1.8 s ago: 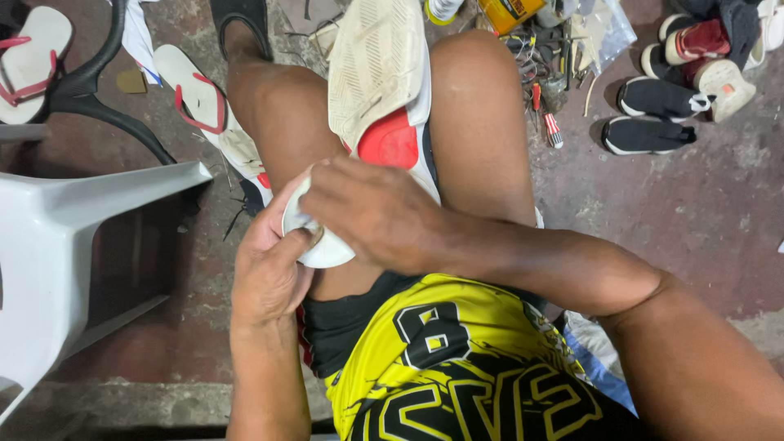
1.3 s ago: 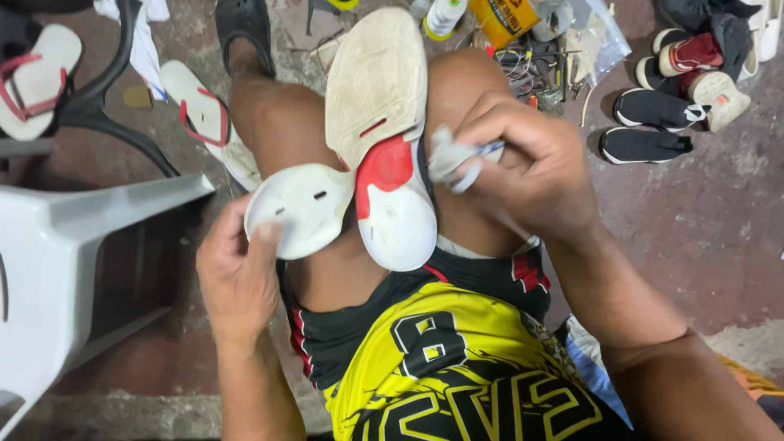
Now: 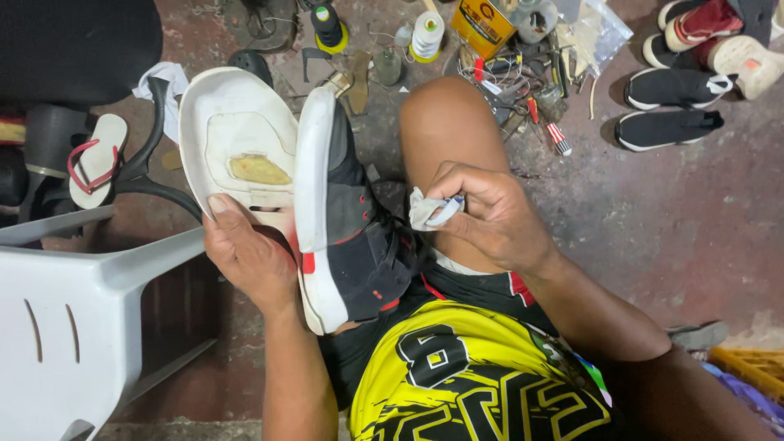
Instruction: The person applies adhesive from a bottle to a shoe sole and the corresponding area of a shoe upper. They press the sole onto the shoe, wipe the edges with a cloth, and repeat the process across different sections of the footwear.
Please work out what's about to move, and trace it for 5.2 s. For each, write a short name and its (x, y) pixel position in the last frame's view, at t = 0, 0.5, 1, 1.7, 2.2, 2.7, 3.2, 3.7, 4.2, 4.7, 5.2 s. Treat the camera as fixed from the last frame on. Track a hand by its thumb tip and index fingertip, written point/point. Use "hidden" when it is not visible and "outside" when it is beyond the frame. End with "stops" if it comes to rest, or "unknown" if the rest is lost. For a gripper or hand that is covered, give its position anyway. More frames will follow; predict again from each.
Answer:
black and white sneaker with loose sole: (325, 208) hidden (342, 160) (384, 180) (376, 174) (376, 174) hidden hidden hidden hidden hidden
black and white sneaker with loose sole: (263, 222) (263, 222) (263, 222) (263, 222) (263, 222) (263, 222) (263, 222) (263, 222) (280, 234) (255, 240) (162, 176)
small crumpled wiping cloth: (432, 209) (448, 177) (475, 99) (459, 112) (446, 118) (417, 141) (379, 144) (422, 128) (414, 129) (395, 137) (345, 205)
left hand: (215, 201)/(243, 185) (226, 169)/(262, 148) (309, 156)/(323, 161) (353, 163)/(363, 167) (341, 135)/(356, 158) (416, 166)/(404, 118) (356, 150)/(364, 133) (402, 144)/(394, 129) (293, 236)/(247, 248) (274, 263)/(257, 253) (169, 277)/(141, 232)
right hand: (437, 222)/(430, 211) (451, 190)/(448, 176) (478, 106)/(477, 99) (462, 117)/(460, 105) (448, 124)/(447, 115) (423, 143)/(419, 136) (396, 147)/(396, 129) (440, 131)/(431, 122) (417, 133)/(408, 128) (397, 146)/(385, 125) (341, 199)/(337, 209)

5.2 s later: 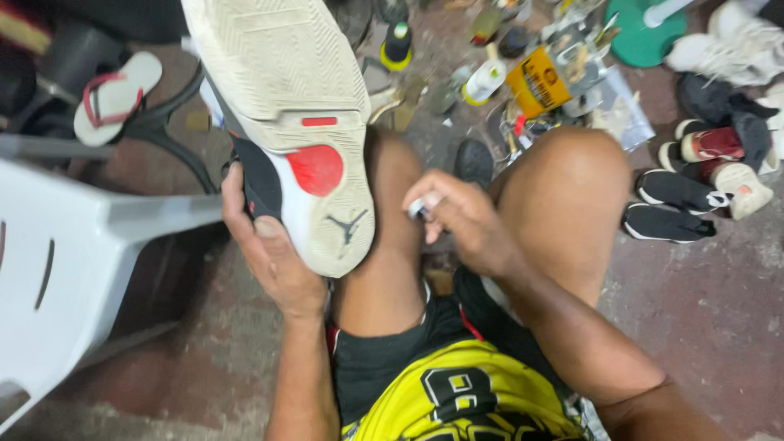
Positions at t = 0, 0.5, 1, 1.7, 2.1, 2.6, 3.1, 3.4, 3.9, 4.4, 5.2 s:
black and white sneaker with loose sole: (292, 129) (349, 128) (347, 130) (353, 125) (358, 133) (368, 153) (330, 143) (326, 132) (372, 172) (382, 195) (362, 193)
small crumpled wiping cloth: (424, 206) (417, 196) (435, 201) (425, 217) (431, 216) (432, 216) (420, 217) (426, 208) (487, 213) (472, 224) (443, 187)
left hand: (267, 222)/(234, 176) (344, 195)/(291, 159) (343, 183)/(299, 153) (365, 203)/(322, 162) (361, 218)/(319, 176) (383, 242)/(354, 216) (350, 245)/(291, 194) (350, 257)/(308, 178) (388, 216)/(339, 116) (366, 193)/(346, 136) (262, 160)/(283, 120)
right hand: (428, 199)/(411, 209) (396, 201)/(397, 197) (405, 226)/(421, 173) (407, 232)/(417, 181) (418, 221)/(416, 194) (420, 235)/(414, 204) (409, 236)/(399, 201) (398, 227)/(394, 179) (463, 239)/(459, 180) (442, 233)/(465, 188) (416, 194)/(412, 163)

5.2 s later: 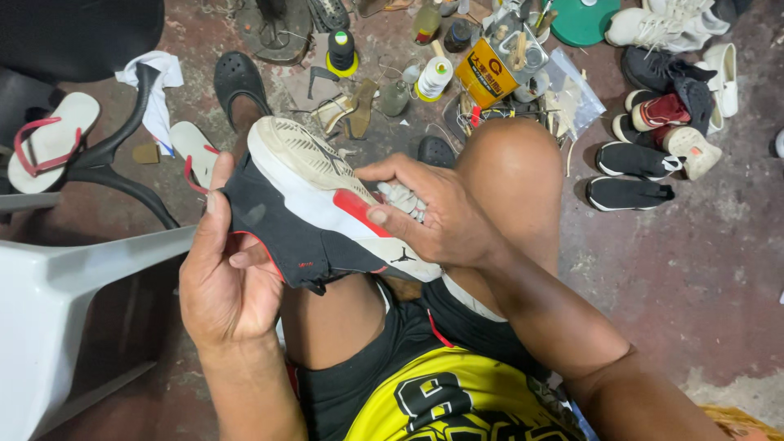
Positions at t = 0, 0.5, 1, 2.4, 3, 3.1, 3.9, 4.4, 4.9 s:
black and white sneaker with loose sole: (325, 214) (319, 213) (326, 221) (324, 219) (328, 220) (327, 221) (318, 221) (310, 241) (302, 261)
small crumpled wiping cloth: (401, 200) (389, 191) hidden hidden (395, 194) (394, 191) (401, 238) (408, 245) (396, 248)
left hand: (210, 199)/(228, 155) (213, 208)/(227, 166) (243, 202)/(249, 162) (244, 197)/(244, 165) (243, 199)/(246, 168) (243, 196)/(245, 165) (194, 206)/(219, 175) (170, 216)/(204, 181) (167, 246)/(197, 204)
right hand: (373, 211)/(367, 179) (356, 198)/(354, 156) (347, 188)/(349, 154) (367, 202)/(351, 162) (362, 199)/(352, 167) (361, 200)/(353, 167) (385, 301)/(377, 222) (400, 281)/(364, 212) (388, 287)/(390, 240)

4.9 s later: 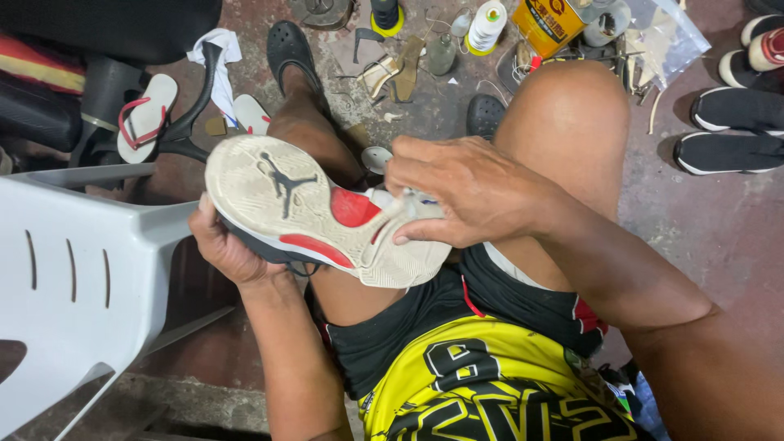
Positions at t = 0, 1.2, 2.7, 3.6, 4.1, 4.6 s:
black and white sneaker with loose sole: (321, 214) (425, 232) (374, 172) (461, 76) (452, 118) (443, 120)
small crumpled wiping cloth: (410, 202) (418, 223) (565, 71) hidden hidden hidden
left hand: (202, 198)/(227, 159) (390, 182)/(370, 156) (364, 153)/(354, 123) (460, 133)/(430, 97) (446, 99)/(435, 67) (437, 71)/(412, 47)
right hand: (402, 243)/(404, 194) (409, 246)/(415, 223) (565, 56)/(570, 42) (492, 93)/(486, 68) (441, 131)/(469, 107) (438, 143)/(459, 121)

